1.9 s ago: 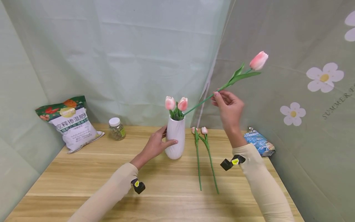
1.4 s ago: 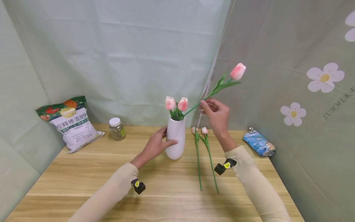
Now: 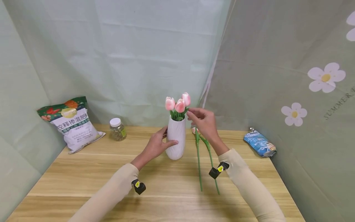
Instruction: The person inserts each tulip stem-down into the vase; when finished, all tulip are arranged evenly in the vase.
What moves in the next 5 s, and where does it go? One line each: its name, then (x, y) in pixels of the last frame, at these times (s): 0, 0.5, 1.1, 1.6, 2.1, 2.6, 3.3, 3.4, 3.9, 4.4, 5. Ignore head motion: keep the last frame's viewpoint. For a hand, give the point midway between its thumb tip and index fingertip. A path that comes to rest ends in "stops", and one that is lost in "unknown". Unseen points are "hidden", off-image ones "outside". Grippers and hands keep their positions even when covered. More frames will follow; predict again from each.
pink tulip with green stem: (211, 157) (211, 157) (211, 157) (211, 157) (211, 157) (211, 157) (211, 157) (211, 157) (214, 156) (218, 151) (221, 135)
right hand: (182, 112) (196, 118) (206, 136) (207, 147) (205, 152) (204, 153) (204, 154) (204, 155) (208, 154) (211, 145) (215, 132)

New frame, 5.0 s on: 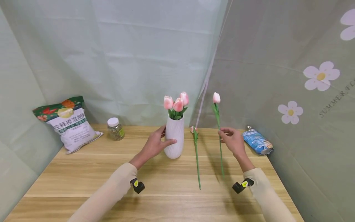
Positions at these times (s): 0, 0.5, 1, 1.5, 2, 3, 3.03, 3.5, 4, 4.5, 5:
pink tulip with green stem: (220, 133) (221, 119) (225, 105) (231, 97) (237, 87) (240, 76) (240, 76) (233, 79) (223, 87) (224, 81) (220, 78)
right hand: (213, 130) (215, 119) (218, 110) (220, 104) (225, 95) (222, 83) (222, 83) (216, 85) (205, 93) (204, 91) (202, 89)

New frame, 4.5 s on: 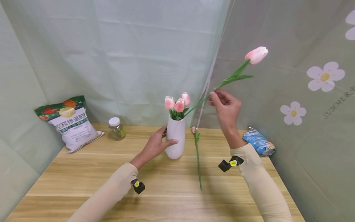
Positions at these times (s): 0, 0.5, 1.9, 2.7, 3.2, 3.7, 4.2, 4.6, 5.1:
pink tulip with green stem: (226, 81) (221, 79) (209, 94) (201, 98) (193, 103) (188, 104) stops
right hand: (206, 91) (203, 90) (186, 110) (187, 108) (181, 114) (177, 120) (181, 121) (189, 129) (194, 140)

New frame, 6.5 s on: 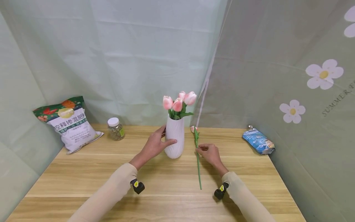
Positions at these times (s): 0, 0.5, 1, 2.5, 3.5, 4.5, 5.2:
pink tulip with green stem: (197, 155) (197, 156) (198, 155) (205, 136) (210, 112) (220, 89) (232, 76)
right hand: (191, 149) (190, 150) (191, 150) (198, 132) (203, 113) (211, 96) (217, 83)

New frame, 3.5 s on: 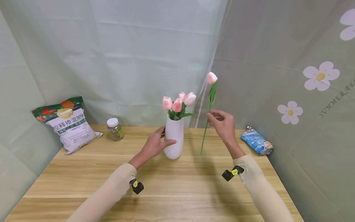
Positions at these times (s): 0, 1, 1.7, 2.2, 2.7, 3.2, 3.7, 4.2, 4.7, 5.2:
pink tulip with green stem: (209, 113) (220, 90) (231, 77) (232, 73) (225, 75) (220, 76) (217, 76) (215, 76) (208, 87) (202, 93)
right hand: (202, 114) (210, 97) (216, 84) (215, 80) (208, 83) (204, 83) (203, 83) (199, 85) (190, 99) (183, 108)

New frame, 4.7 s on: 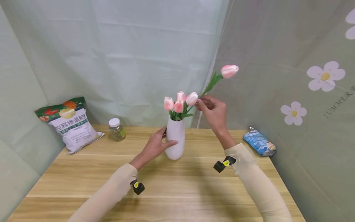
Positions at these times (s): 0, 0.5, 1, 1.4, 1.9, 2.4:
pink tulip with green stem: (210, 87) (204, 94) (201, 96) (200, 96) (195, 100) hidden
right hand: (191, 99) (185, 109) (184, 110) (186, 107) (181, 115) unknown

